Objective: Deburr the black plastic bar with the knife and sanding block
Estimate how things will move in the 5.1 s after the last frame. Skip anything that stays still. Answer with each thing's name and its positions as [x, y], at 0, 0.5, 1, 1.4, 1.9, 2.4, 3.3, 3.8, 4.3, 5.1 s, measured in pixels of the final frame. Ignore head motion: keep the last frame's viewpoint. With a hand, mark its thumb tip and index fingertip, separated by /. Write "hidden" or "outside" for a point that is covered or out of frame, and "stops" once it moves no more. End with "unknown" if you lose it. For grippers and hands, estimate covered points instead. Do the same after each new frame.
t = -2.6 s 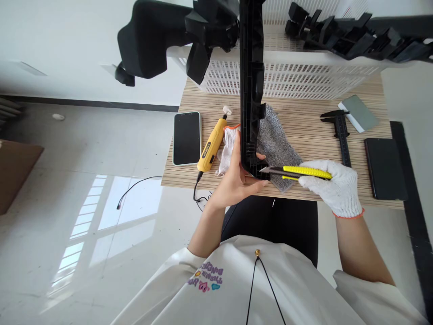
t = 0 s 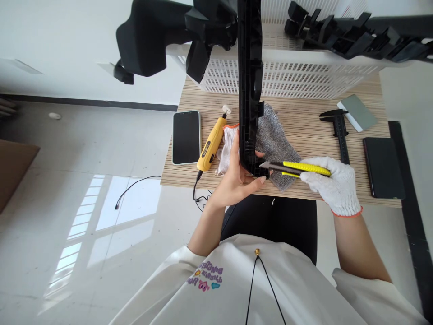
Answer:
long black plastic bar: [250, 78] [251, 79] [255, 81] [255, 83] [256, 84] [260, 92] [265, 135] [264, 139] [264, 139] [267, 147]
yellow utility knife: [298, 168] [301, 168] [298, 166] [297, 165] [297, 164] [296, 168] [296, 169] [299, 162] [298, 161] [289, 167]
left hand: [267, 182]/[230, 132] [268, 183]/[237, 131] [270, 185]/[239, 130] [271, 186]/[241, 131] [268, 183]/[241, 131] [262, 172]/[260, 143] [256, 163]/[263, 151] [258, 163]/[264, 152] [260, 162]/[263, 150] [260, 166]/[259, 140]

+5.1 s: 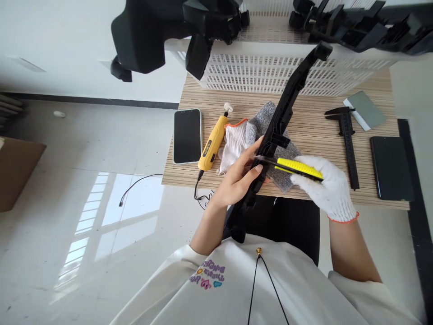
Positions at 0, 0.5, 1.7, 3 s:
long black plastic bar: [269, 146] [263, 154] [252, 161] [260, 170]
yellow utility knife: [292, 167] [324, 156] [291, 145] [302, 139]
left hand: [262, 166]/[262, 140] [264, 165]/[262, 147] [254, 142]/[263, 143] [266, 152]/[271, 146]
right hand: [290, 174]/[293, 157] [309, 168]/[314, 154] [289, 153]/[292, 145] [295, 152]/[298, 144]

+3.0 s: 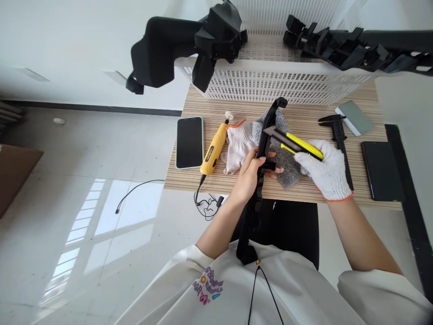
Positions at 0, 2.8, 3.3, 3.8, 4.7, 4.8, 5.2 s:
yellow utility knife: [298, 144] [292, 146] [292, 146] [295, 148] [300, 150] [306, 146] [304, 153]

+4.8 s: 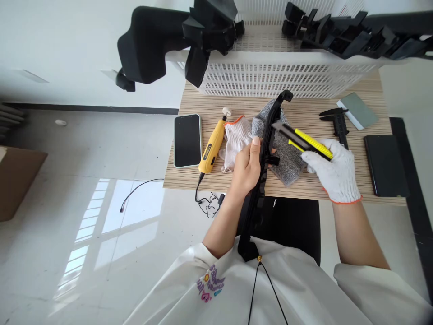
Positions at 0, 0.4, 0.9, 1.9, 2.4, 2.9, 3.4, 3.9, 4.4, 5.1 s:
long black plastic bar: [262, 170] [259, 169] [258, 164] [260, 156] [259, 152] [264, 156] [261, 135] [264, 125] [264, 107] [275, 95]
yellow utility knife: [306, 142] [305, 150] [295, 178] [290, 179] [288, 176] [295, 170] [299, 145] [290, 155] [294, 157] [291, 161]
left hand: [258, 135]/[273, 143] [263, 178]/[263, 165] [260, 170]/[258, 165] [263, 194]/[258, 177] [264, 187]/[257, 167] [261, 194]/[258, 169] [264, 167]/[262, 152] [262, 164]/[264, 163] [260, 169]/[262, 156] [261, 176]/[263, 146]
right hand: [299, 155]/[303, 149] [299, 161]/[303, 154] [293, 183]/[295, 171] [288, 187]/[288, 175] [287, 182]/[288, 170] [291, 179]/[293, 166] [295, 155]/[299, 147] [289, 165]/[290, 154] stops

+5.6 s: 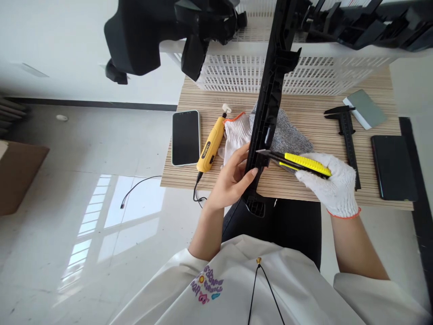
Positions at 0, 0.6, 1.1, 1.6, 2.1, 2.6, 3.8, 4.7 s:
long black plastic bar: [271, 86] [256, 75] [263, 69] [257, 66] [272, 70] [276, 71] [277, 68] [251, 70]
yellow utility knife: [299, 163] [303, 159] [314, 136] [299, 152] [282, 170] [283, 171] [281, 167] [287, 169]
left hand: [257, 172]/[256, 143] [256, 169]/[254, 136] [250, 162]/[249, 134] [250, 170]/[246, 136] [249, 176]/[251, 150] [254, 165]/[250, 134] [243, 180]/[253, 152] [252, 177]/[242, 133]
right hand: [293, 172]/[296, 158] [295, 169]/[298, 156] [315, 152]/[317, 131] unknown

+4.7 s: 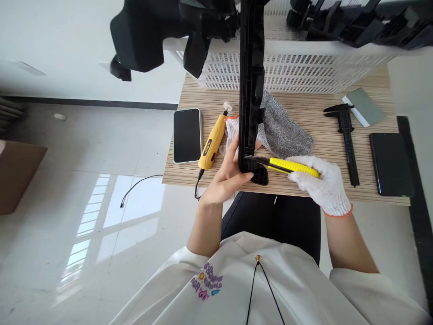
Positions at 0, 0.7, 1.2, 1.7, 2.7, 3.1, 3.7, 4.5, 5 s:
long black plastic bar: [252, 68] [248, 67] [248, 66] [249, 64] [252, 65] [253, 65] [253, 64] [257, 44] [255, 46]
yellow utility knife: [287, 166] [302, 168] [298, 171] [293, 174] [301, 166] [298, 169] [315, 146] [318, 136] [318, 136]
gray-green sanding block: [363, 107] [363, 107] [363, 107] [363, 107] [363, 107] [363, 107] [363, 107] [364, 104] [383, 118]
left hand: [253, 173]/[243, 130] [260, 174]/[258, 152] [265, 188]/[255, 157] [262, 180]/[257, 155] [264, 167]/[254, 145] [234, 150]/[252, 143] [248, 159]/[254, 143] [260, 168]/[257, 143] [260, 179]/[258, 147]
right hand: [285, 171]/[283, 159] [299, 173]/[297, 163] unknown

